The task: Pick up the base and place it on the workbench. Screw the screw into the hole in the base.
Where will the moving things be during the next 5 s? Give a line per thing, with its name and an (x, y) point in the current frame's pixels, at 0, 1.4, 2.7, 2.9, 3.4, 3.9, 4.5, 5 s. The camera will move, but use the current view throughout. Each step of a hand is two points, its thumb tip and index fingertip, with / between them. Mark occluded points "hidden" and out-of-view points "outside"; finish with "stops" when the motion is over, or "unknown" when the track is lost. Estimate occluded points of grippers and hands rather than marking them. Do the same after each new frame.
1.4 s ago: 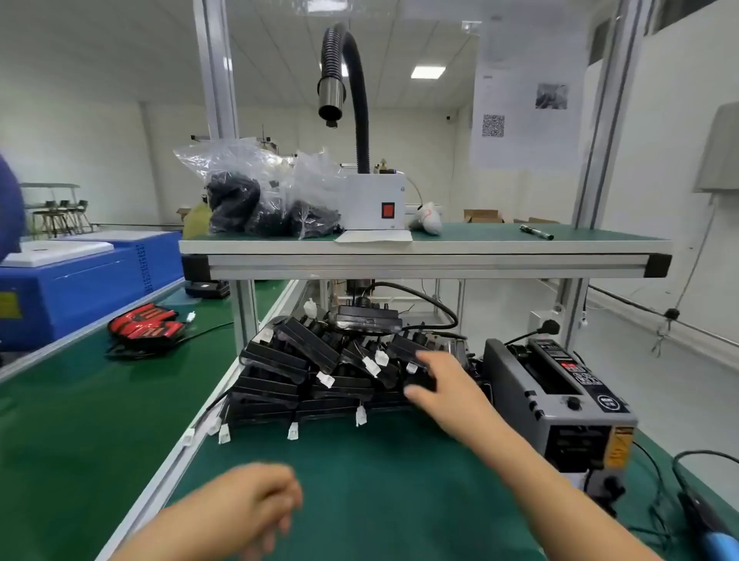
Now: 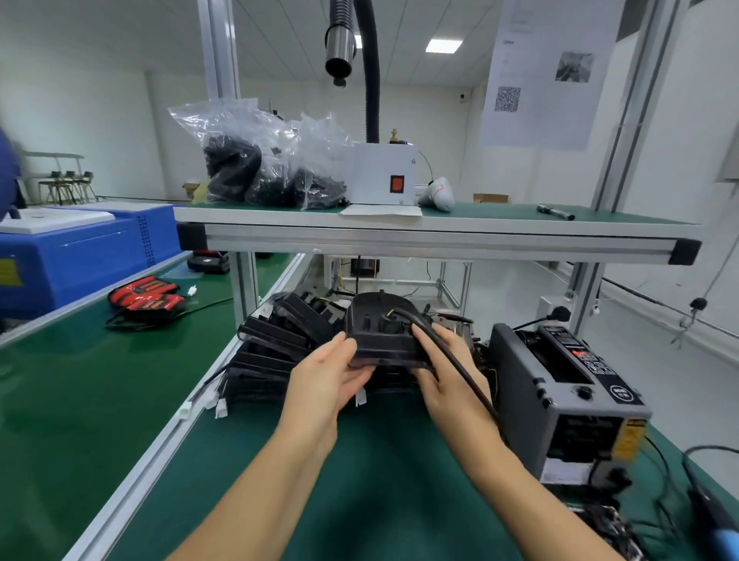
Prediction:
black plastic base with cable: (385, 332) (382, 533) (396, 533) (395, 532) (392, 534) (388, 533) stops
left hand: (357, 342)/(358, 330) outside/(341, 520) outside outside outside outside outside outside
right hand: (421, 366)/(414, 324) outside (578, 552)/(557, 536) (612, 551)/(618, 546) (625, 551)/(620, 552) outside outside outside

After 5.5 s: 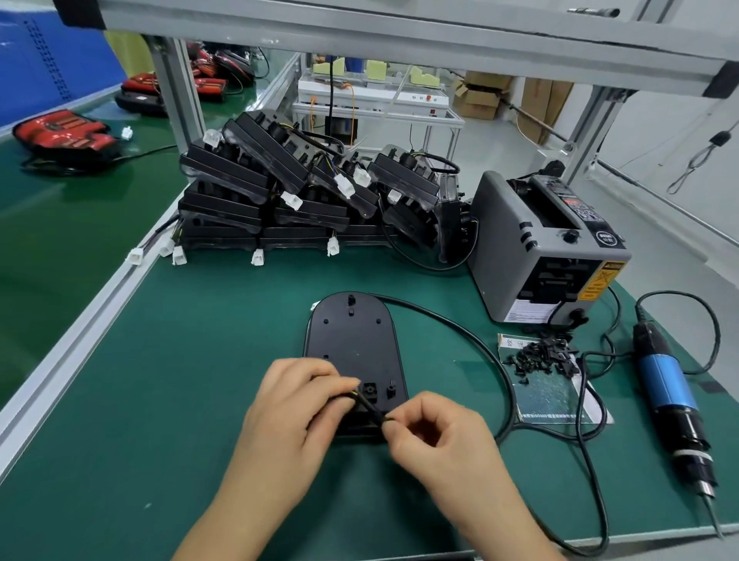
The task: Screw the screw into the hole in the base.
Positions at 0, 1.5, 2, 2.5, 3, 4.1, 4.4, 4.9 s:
small black cable clamp: (385, 419) (372, 394) (376, 390) (372, 395) (376, 395) (369, 392) (373, 393) (379, 394)
left hand: (348, 395)/(355, 382) (365, 398)/(364, 398) (368, 387)/(374, 389) (364, 396)/(365, 400) (369, 403)/(366, 398) (380, 409)/(377, 391) (380, 408)/(377, 394) (384, 407)/(382, 416)
right hand: (380, 430)/(382, 431) (364, 409)/(377, 403) (371, 401)/(370, 394) (373, 389)/(383, 408) (376, 384)/(379, 401) (369, 379)/(378, 404) (366, 383)/(376, 404) (380, 384)/(392, 402)

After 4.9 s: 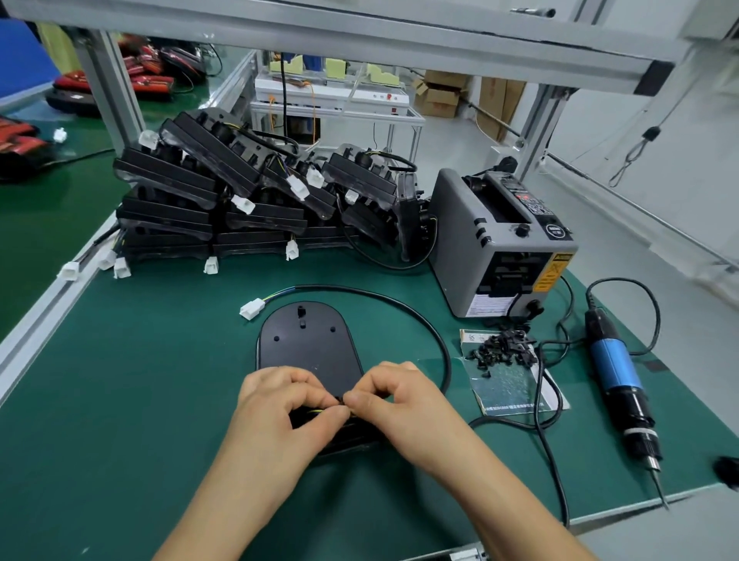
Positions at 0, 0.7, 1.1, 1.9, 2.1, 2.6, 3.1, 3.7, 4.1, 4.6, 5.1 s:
small black screw: hidden hidden hidden (348, 409) (348, 405) (345, 404) (343, 404) (330, 405) (329, 407) hidden hidden
left hand: (346, 415)/(342, 425) (344, 411)/(339, 427) (344, 408)/(337, 425) (342, 411)/(339, 423) (341, 410)/(339, 422) (339, 416)/(336, 425) (319, 415)/(325, 406) (315, 414)/(317, 411) (316, 419)/(317, 418) (351, 418)/(328, 407) (335, 425)/(332, 425)
right hand: (340, 392)/(352, 410) (485, 347)/(479, 346) (474, 353)/(473, 349) (348, 416)/(356, 420) (350, 410)/(360, 422) (338, 397)/(351, 403) (342, 401)/(348, 411) (323, 398)/(334, 398) (325, 399)/(333, 394) (324, 399)/(330, 394) (322, 403)/(335, 397)

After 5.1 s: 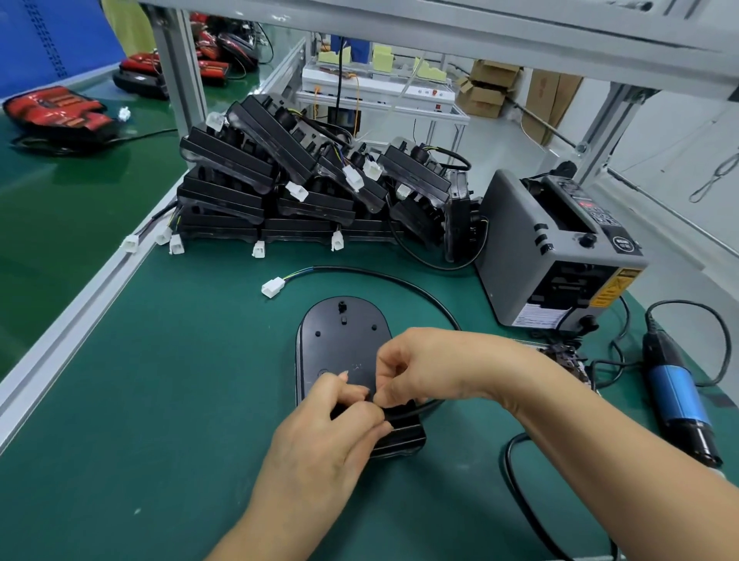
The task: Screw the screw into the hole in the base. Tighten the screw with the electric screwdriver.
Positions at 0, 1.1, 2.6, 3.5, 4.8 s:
black plastic base with cable: (350, 370) (364, 383) (358, 380) stops
blue and black electric screwdriver: (679, 406) hidden (478, 238) (413, 253) (640, 282)
left hand: (383, 423)/(378, 422) (373, 426)/(374, 426) (369, 427)/(374, 427) (366, 428)/(374, 426) (379, 429)/(380, 427)
right hand: (367, 398)/(382, 394) (548, 329)/(560, 343) (472, 200)/(455, 210) (405, 224)/(402, 227) (653, 234)/(605, 236)

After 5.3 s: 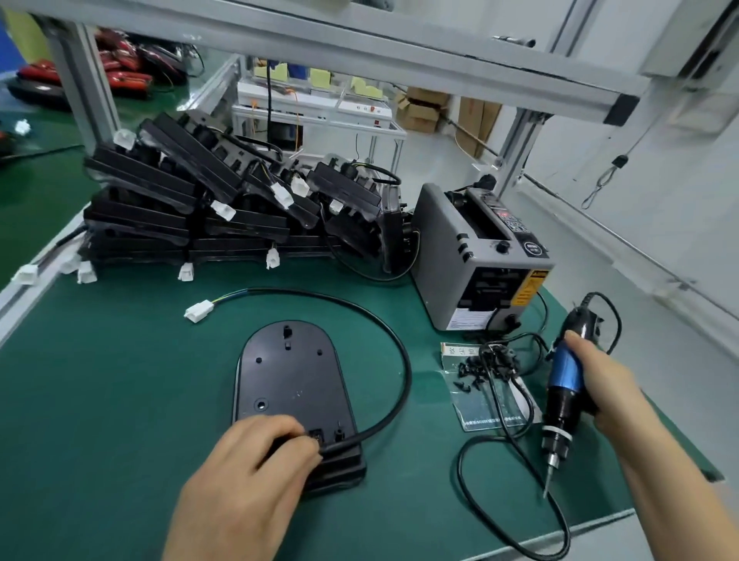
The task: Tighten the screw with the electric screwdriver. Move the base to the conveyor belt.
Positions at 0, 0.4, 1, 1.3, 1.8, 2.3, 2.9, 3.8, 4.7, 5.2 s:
black plastic base with cable: (294, 401) (303, 401) (302, 402) (303, 403) (300, 407) (292, 409) (277, 416) (262, 416) (265, 422) (279, 419)
blue and black electric screwdriver: (566, 379) (552, 389) (560, 391) (551, 402) stops
small piece of black tape: hidden hidden hidden hidden hidden (491, 289) (294, 393) (264, 403) hidden hidden
left hand: (316, 452)/(317, 446) (319, 451)/(321, 448) (318, 449)/(320, 445) (318, 449)/(320, 444) (319, 452)/(318, 446) (317, 453)/(319, 448) (221, 388)/(241, 364) (240, 408)/(240, 361) (215, 440)/(261, 400) (206, 443)/(259, 401)
right hand: (561, 334)/(556, 360) (539, 341)/(543, 374) (553, 341)/(565, 331) (500, 302)/(493, 304) (498, 283)/(499, 294) (496, 288)/(498, 294) (293, 387)/(301, 390) (258, 395)/(263, 401) (264, 385)/(266, 384) (307, 386)/(287, 374)

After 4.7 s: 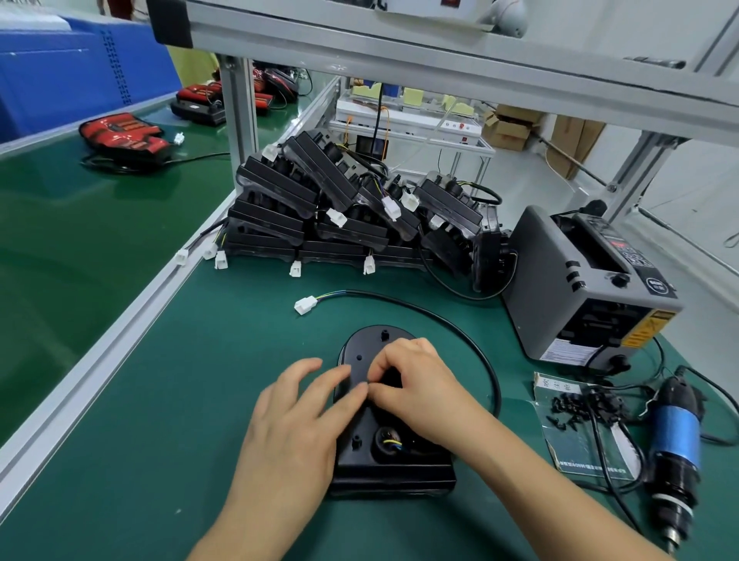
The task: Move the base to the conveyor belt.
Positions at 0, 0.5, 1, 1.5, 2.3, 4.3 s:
black plastic base with cable: (389, 413) (399, 413) (396, 416) (390, 411) (368, 405) outside
left hand: (325, 422)/(361, 394) (316, 422)/(358, 395) (340, 311)/(346, 287) (333, 305)/(322, 303) (329, 427)/(322, 387) (133, 242)/(150, 218)
right hand: (364, 381)/(367, 380) (403, 389)/(385, 375) (455, 396)/(484, 381) (454, 392)/(481, 354) (409, 407)/(424, 359) (334, 390)/(329, 360)

